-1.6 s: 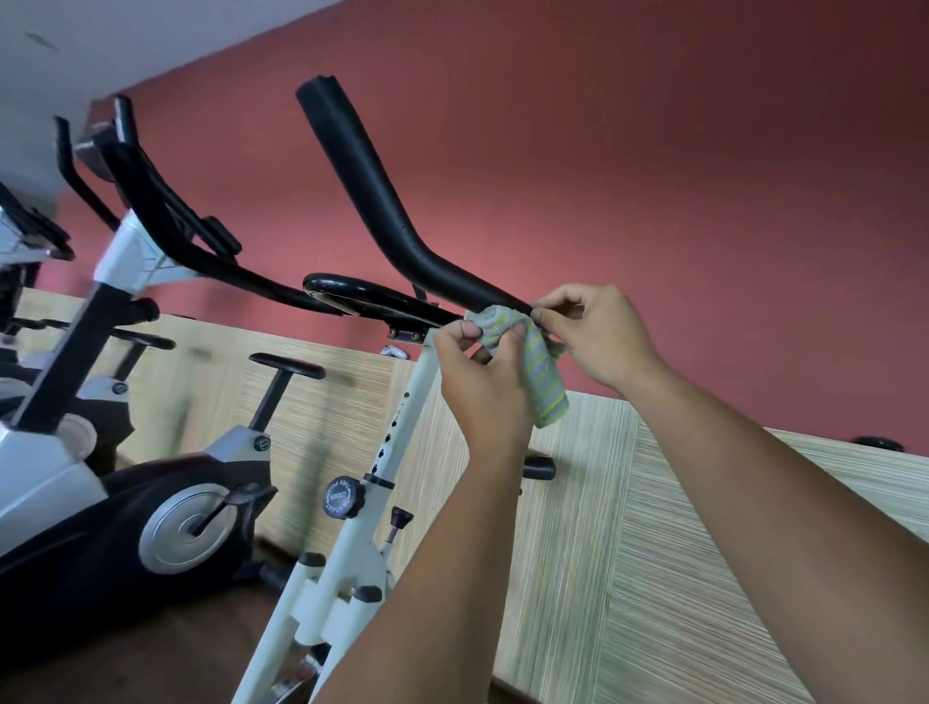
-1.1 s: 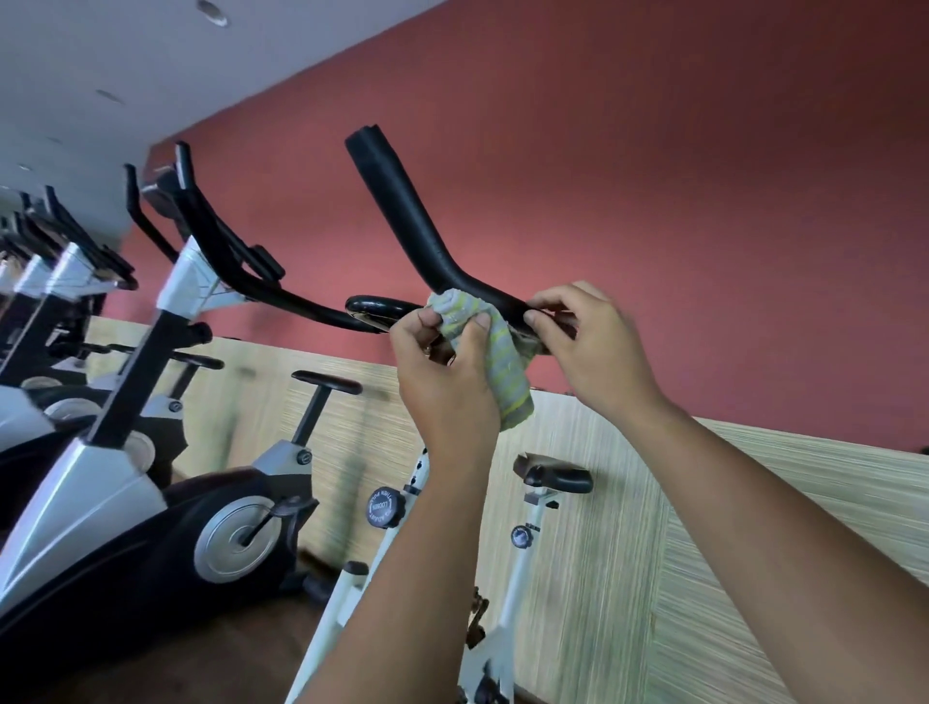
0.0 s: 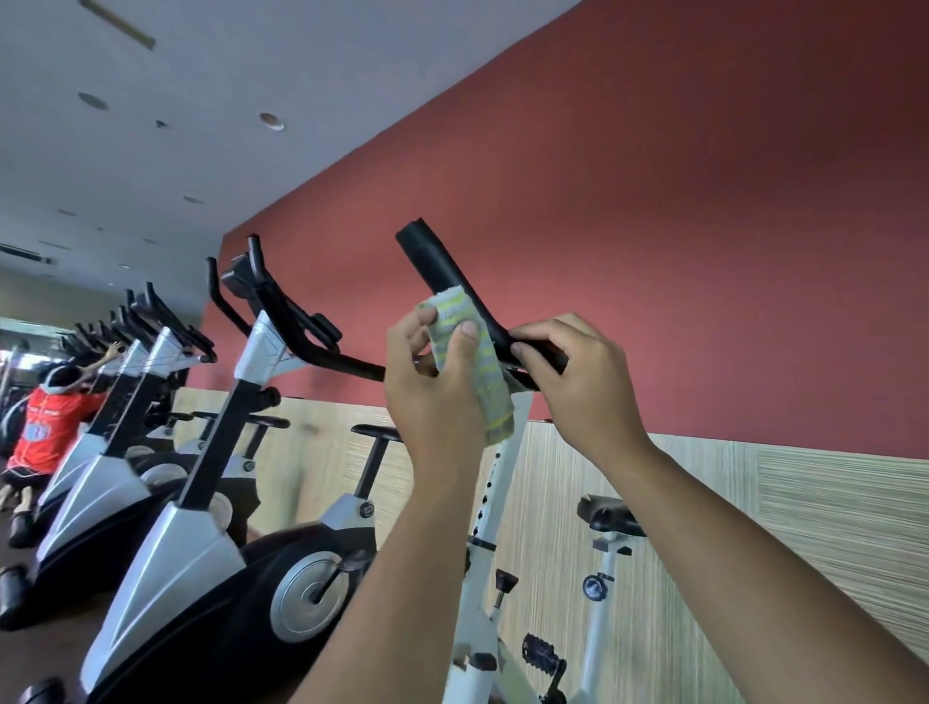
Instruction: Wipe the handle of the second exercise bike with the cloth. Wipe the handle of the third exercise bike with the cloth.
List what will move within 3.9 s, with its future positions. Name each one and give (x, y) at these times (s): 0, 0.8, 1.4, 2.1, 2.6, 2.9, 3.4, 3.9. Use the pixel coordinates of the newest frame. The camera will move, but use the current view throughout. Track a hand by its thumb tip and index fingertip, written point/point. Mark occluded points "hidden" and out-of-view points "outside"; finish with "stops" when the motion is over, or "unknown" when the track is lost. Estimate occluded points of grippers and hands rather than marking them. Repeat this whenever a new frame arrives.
grey and yellow striped cloth: (476, 360) (478, 369) (629, 581) outside outside outside outside outside
left hand: (465, 321)/(442, 308) (474, 330)/(446, 318) (642, 551)/(634, 528) (892, 703)/(884, 688) outside outside outside outside
right hand: (522, 344)/(512, 335) (528, 352)/(517, 341) (685, 584)/(679, 595) outside outside outside outside outside

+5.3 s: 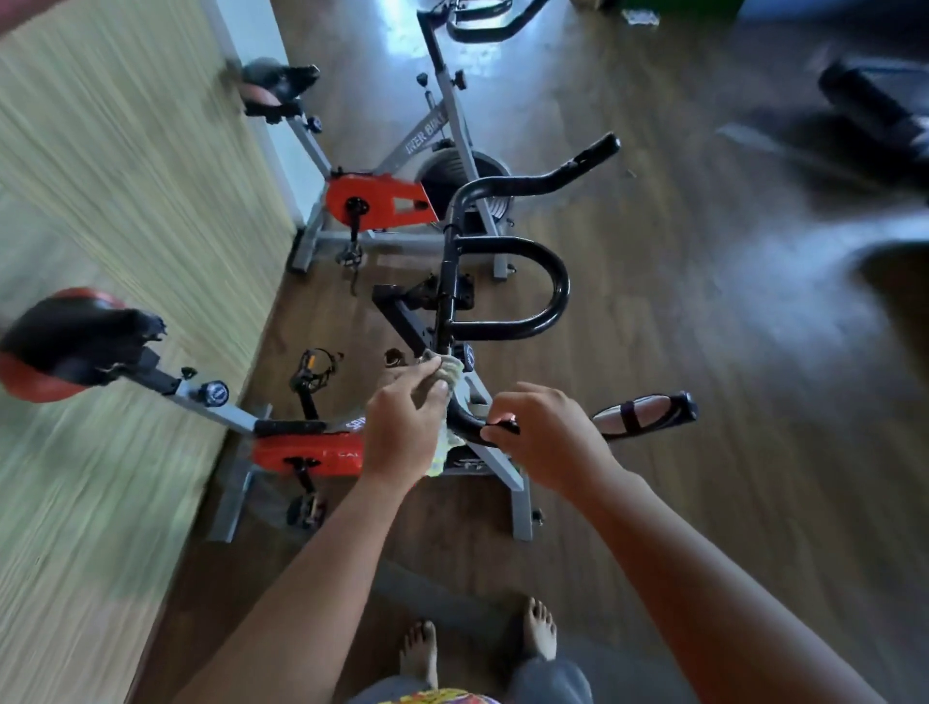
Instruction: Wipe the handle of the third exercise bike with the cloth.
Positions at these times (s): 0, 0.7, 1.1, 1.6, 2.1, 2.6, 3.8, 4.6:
grey and yellow striped cloth: (443, 392) (451, 412) (442, 370) (456, 359) (454, 373) (479, 425) (559, 431) (568, 432)
left hand: (441, 384)/(435, 361) (441, 412)/(442, 385) (433, 362)/(436, 342) (441, 366)/(455, 352) (451, 391)/(462, 378) (462, 440)/(487, 408) (541, 439)/(568, 406) (550, 434)/(576, 411)
right hand: (481, 427)/(489, 426) (481, 428)/(488, 425) (484, 427)/(492, 426) (485, 428)/(492, 427) (496, 431)/(496, 430) (558, 441)/(558, 441) (692, 411)/(686, 399) (692, 411)/(688, 404)

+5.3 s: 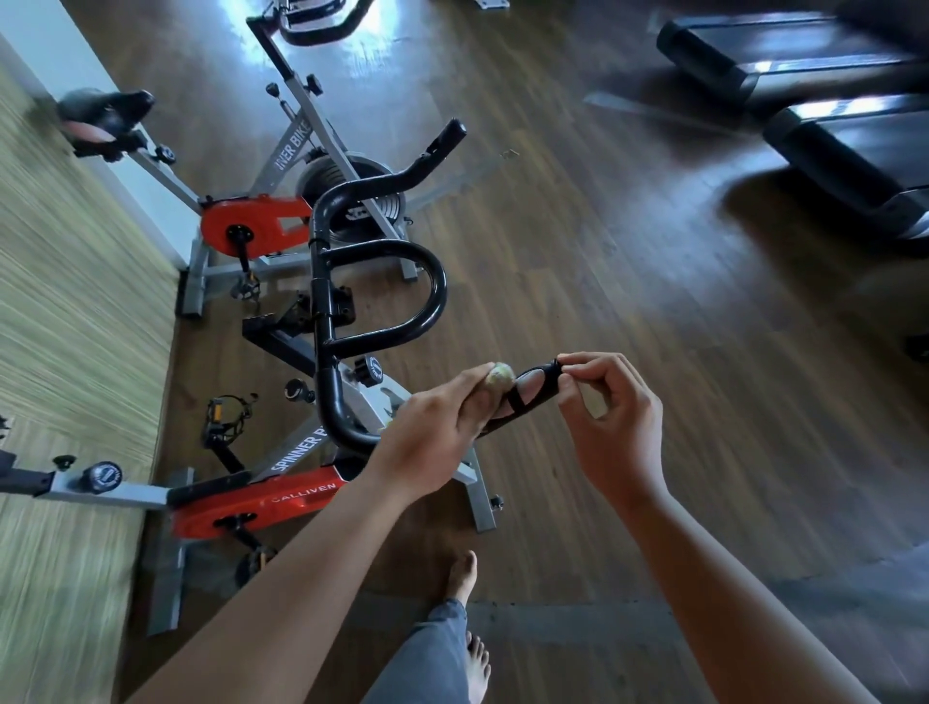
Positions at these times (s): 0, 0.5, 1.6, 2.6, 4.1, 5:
grey and yellow striped cloth: (493, 383) (508, 386) (444, 438) (346, 414) (365, 439) (513, 386)
left hand: (491, 385)/(499, 362) (500, 396)/(511, 360) (425, 451)/(447, 421) (335, 439)/(348, 403) (348, 444)/(372, 418) (510, 393)/(506, 361)
right hand: (566, 377)/(567, 381) (570, 380)/(571, 384) (568, 381)/(564, 384) (368, 448)/(372, 428) (409, 454)/(407, 446) (572, 382)/(571, 373)

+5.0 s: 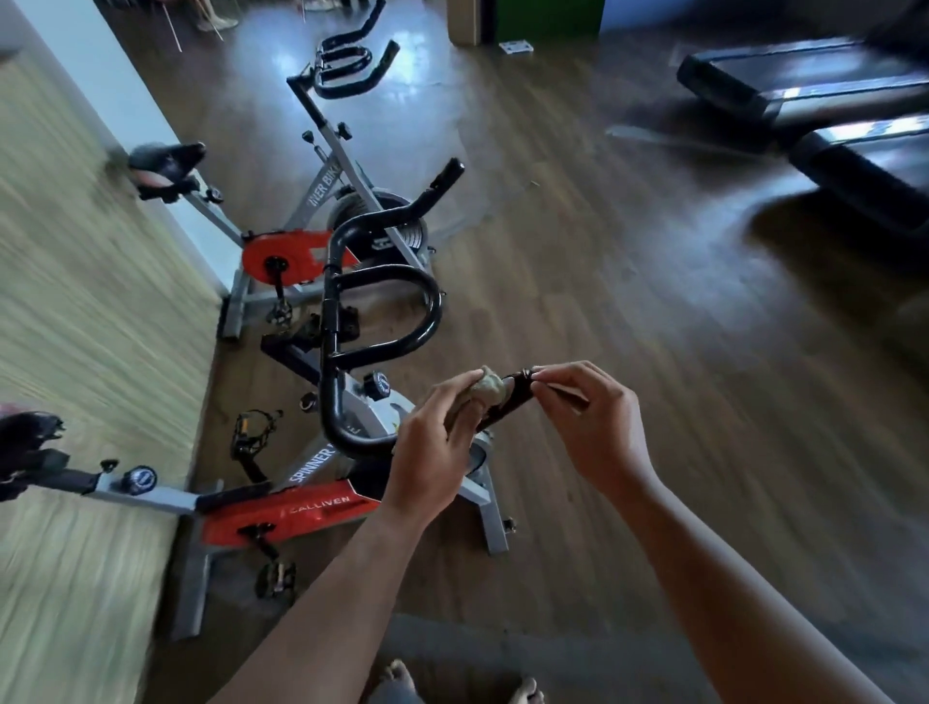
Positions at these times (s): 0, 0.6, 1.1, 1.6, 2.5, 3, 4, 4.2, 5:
grey and yellow striped cloth: (483, 392) (475, 416) (464, 416) (436, 430) (382, 424) (420, 451) (539, 437) (505, 416) (510, 414)
left hand: (479, 397)/(478, 369) (467, 426)/(480, 403) (471, 420)/(453, 397) (456, 438)/(433, 420) (390, 428)/(364, 416) (410, 439)/(382, 429) (540, 438)/(543, 437) (503, 432)/(503, 424) (503, 424)/(514, 414)
right hand: (538, 388)/(536, 380) (540, 381)/(537, 377) (537, 382)/(538, 378) (539, 383)/(537, 380) (536, 381)/(528, 378) (535, 381)/(526, 379) (525, 375)/(529, 379) stops

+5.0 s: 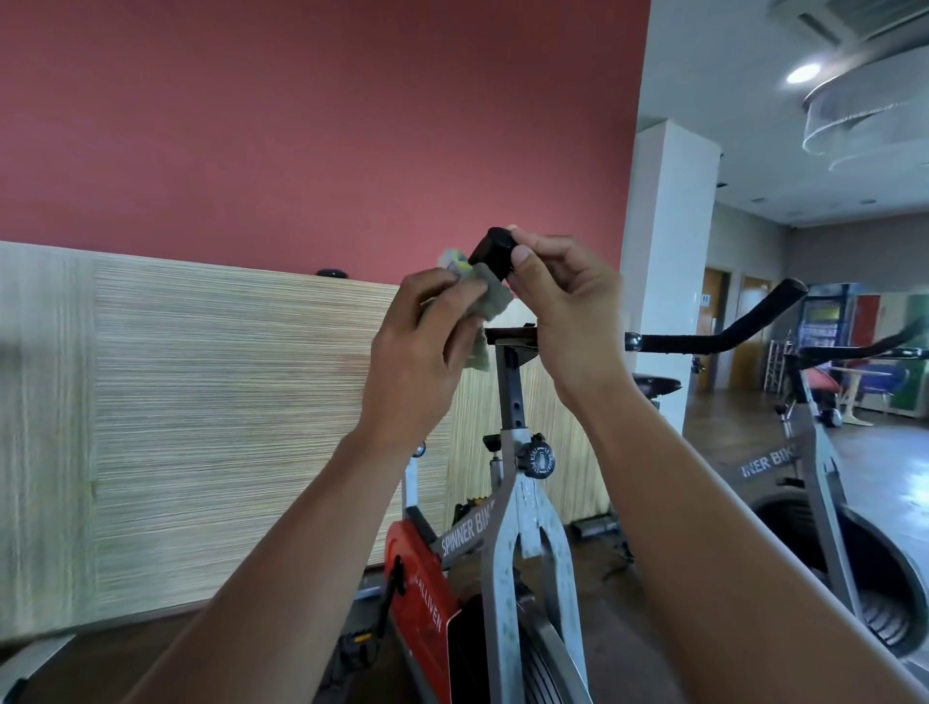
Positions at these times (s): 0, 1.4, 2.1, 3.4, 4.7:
grey and yellow striped cloth: (476, 298) (433, 389) (422, 418) (424, 362) (406, 377)
left hand: (467, 314)/(470, 282) (422, 364)/(401, 357) (427, 370)/(441, 368) (429, 341)/(436, 318) (431, 324)/(442, 323)
right hand: (518, 257)/(512, 241) (497, 306)/(507, 297) (436, 384)/(447, 368) (451, 351)/(443, 346) (441, 362)/(450, 352)

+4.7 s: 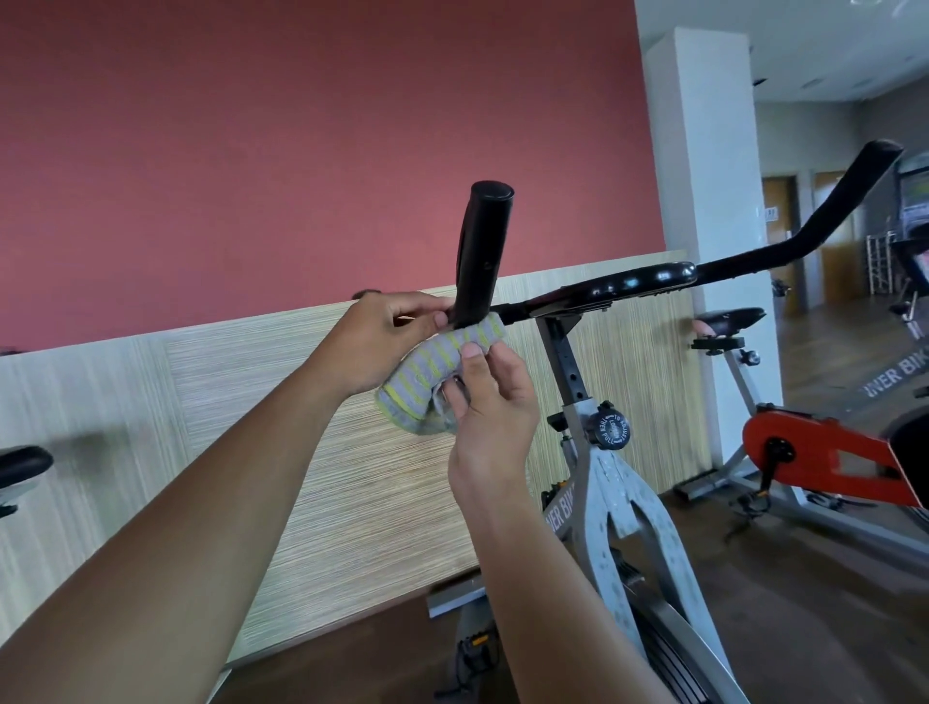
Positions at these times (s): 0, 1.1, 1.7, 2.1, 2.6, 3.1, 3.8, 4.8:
grey and yellow striped cloth: (433, 375) (488, 308) (529, 314) (509, 318) (509, 271) (519, 184) (526, 244) (503, 334)
left hand: (446, 312)/(459, 308) (461, 289)/(461, 288) (485, 287)/(472, 251) (467, 286)/(471, 267) (465, 179)/(476, 250) (465, 190)/(482, 201) (460, 234)/(460, 261) (469, 259)/(454, 290)
right hand: (466, 349)/(473, 337) (491, 272)/(511, 249) (552, 277)/(560, 259) (527, 271)/(529, 255) (526, 220)/(500, 240) (524, 160)/(503, 171) (508, 221)/(490, 237) (482, 309)/(474, 323)

